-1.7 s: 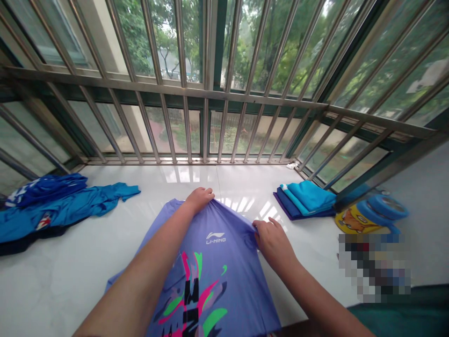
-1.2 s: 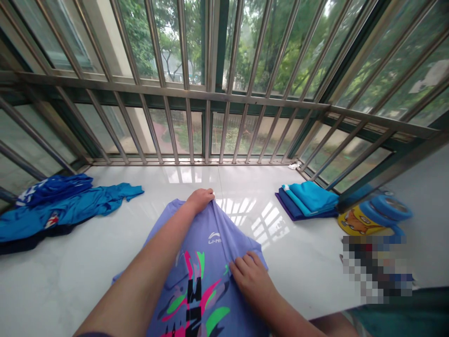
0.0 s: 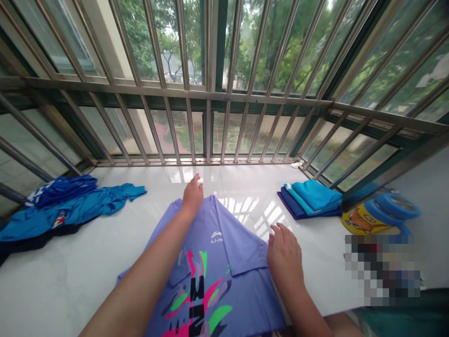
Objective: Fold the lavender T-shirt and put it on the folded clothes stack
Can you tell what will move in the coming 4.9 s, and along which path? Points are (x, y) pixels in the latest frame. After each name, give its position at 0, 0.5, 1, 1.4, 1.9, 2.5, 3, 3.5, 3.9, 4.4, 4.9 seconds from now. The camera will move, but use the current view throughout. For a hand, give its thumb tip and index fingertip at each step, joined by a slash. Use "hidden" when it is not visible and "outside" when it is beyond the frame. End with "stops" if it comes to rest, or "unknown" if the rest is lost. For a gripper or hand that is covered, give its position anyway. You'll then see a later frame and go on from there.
lavender T-shirt: (201, 271) (201, 274) (199, 276) (195, 278) stops
left hand: (201, 186)/(203, 176) (214, 206)/(218, 198) (211, 206)/(214, 196) (232, 282)/(234, 265) (235, 265)/(237, 265) (228, 264)/(232, 262) (209, 266)/(216, 265) (211, 270)/(219, 265) (221, 275)/(222, 269) (222, 273)/(222, 269) (247, 284)/(252, 270)
right hand: (271, 237)/(270, 227) (232, 270)/(235, 244) (235, 320)/(232, 285) (271, 270)/(272, 263) (275, 271)/(276, 266) (259, 268)/(253, 261) (261, 261)/(260, 247) (264, 243)/(265, 248) (258, 239)/(259, 247) (267, 231)/(265, 236) (260, 243)/(256, 240)

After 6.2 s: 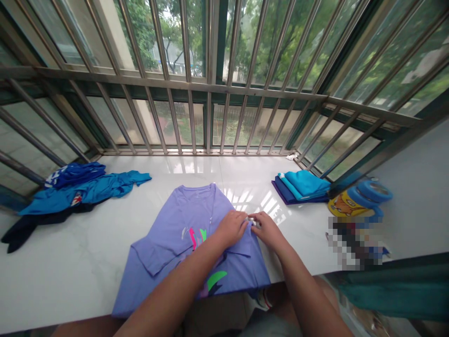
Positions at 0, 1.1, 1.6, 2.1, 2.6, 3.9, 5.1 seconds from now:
left hand: (246, 223)/(249, 216) (242, 225)/(249, 220) (246, 233)/(252, 224) (242, 231)/(250, 221) (247, 233)/(252, 225) (246, 234)/(247, 229) (217, 223)/(225, 216)
right hand: (252, 226)/(247, 218) (252, 227)/(254, 230) (255, 223)/(256, 228) (258, 223)/(258, 228) (255, 228)/(255, 231) (253, 227)/(250, 224) (245, 234)/(241, 220)

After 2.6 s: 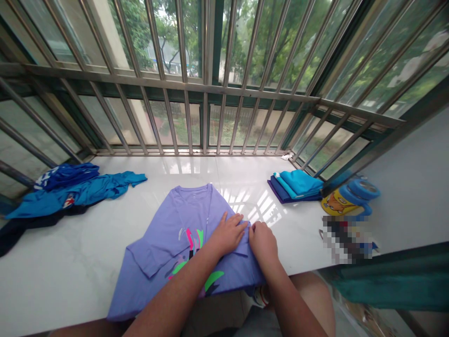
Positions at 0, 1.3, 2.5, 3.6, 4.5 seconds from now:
left hand: (244, 232)/(249, 224) (243, 233)/(244, 227) (214, 223)/(222, 215) (157, 249)/(171, 242) (162, 219)/(161, 215)
right hand: (251, 227)/(252, 230) (250, 226)/(247, 223) (242, 233)/(238, 219) (229, 237)/(220, 235) (224, 213)/(223, 209)

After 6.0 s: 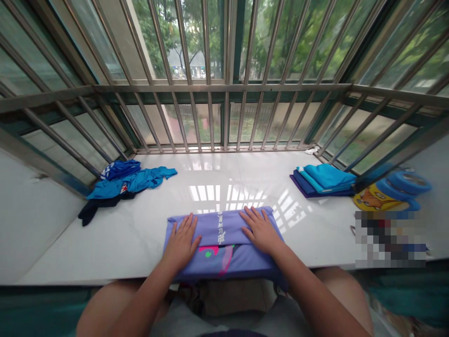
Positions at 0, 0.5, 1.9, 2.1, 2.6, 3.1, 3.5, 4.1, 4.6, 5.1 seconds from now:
lavender T-shirt: (222, 244) (227, 243) (230, 242) (230, 243) (225, 241) (224, 242) (225, 231) (225, 233) (224, 234) (225, 230)
left hand: (198, 237)/(197, 219) (170, 215)/(171, 205) (172, 220)/(178, 217) (168, 223)/(175, 223) (181, 235)/(183, 227) (193, 233)/(193, 235) (187, 179)/(187, 178) (207, 235)/(211, 220) (199, 192)/(197, 191) (201, 186)/(196, 186)
right hand: (243, 229)/(240, 214) (246, 219)/(243, 208) (189, 227)/(190, 228) (194, 246)/(194, 241) (241, 239)/(236, 227) (253, 222)/(250, 223) (250, 171)/(248, 171) (259, 224)/(256, 211) (248, 192)/(248, 189) (254, 188)/(253, 186)

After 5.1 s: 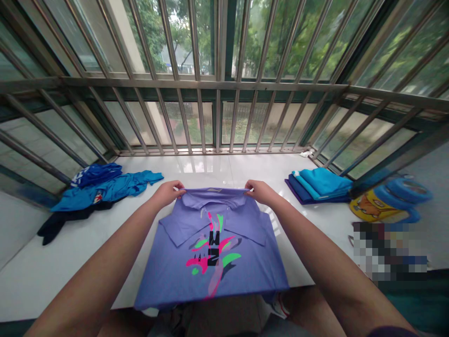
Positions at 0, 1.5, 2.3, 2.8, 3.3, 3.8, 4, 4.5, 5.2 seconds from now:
lavender T-shirt: (214, 243) (214, 253) (213, 247) stops
left hand: (188, 193)/(183, 192) (181, 207)/(179, 205) (191, 199)/(186, 198) (224, 230)/(225, 230) (260, 238)/(261, 239) (253, 239)/(254, 239) (257, 249)/(260, 246) (264, 274)/(263, 246) (158, 230)/(160, 221)
right hand: (247, 194)/(246, 192) (251, 205)/(247, 203) (244, 199)/(242, 197) (270, 216)/(269, 215) (270, 222)/(268, 217) (272, 219)/(268, 219) (274, 219)/(267, 218) (280, 231)/(266, 218) (177, 262)/(180, 254)

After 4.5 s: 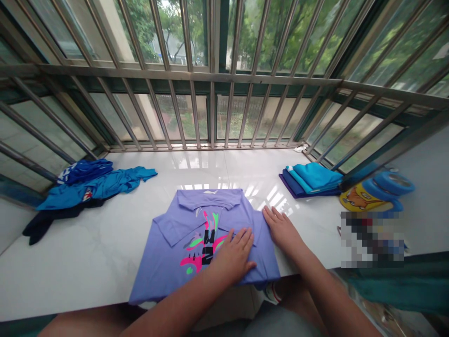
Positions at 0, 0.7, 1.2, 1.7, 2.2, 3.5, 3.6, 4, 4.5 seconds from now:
lavender T-shirt: (208, 242) (211, 242) (211, 242) (213, 242) (210, 243) (208, 251) stops
left hand: (258, 265)/(257, 239) (152, 226)/(154, 217) (153, 221)/(158, 221) (154, 224)/(160, 222) (148, 229)/(156, 224) (158, 242)/(165, 240) (156, 258)/(166, 254) (164, 241)/(171, 231) (157, 233)/(152, 219)
right hand: (274, 224)/(261, 212) (172, 257)/(175, 249) (177, 246)/(176, 246) (177, 247)/(176, 246) (185, 242)/(188, 235) (251, 236)/(243, 233) (252, 256)/(242, 253) (244, 243)/(239, 233) (263, 222)/(264, 209)

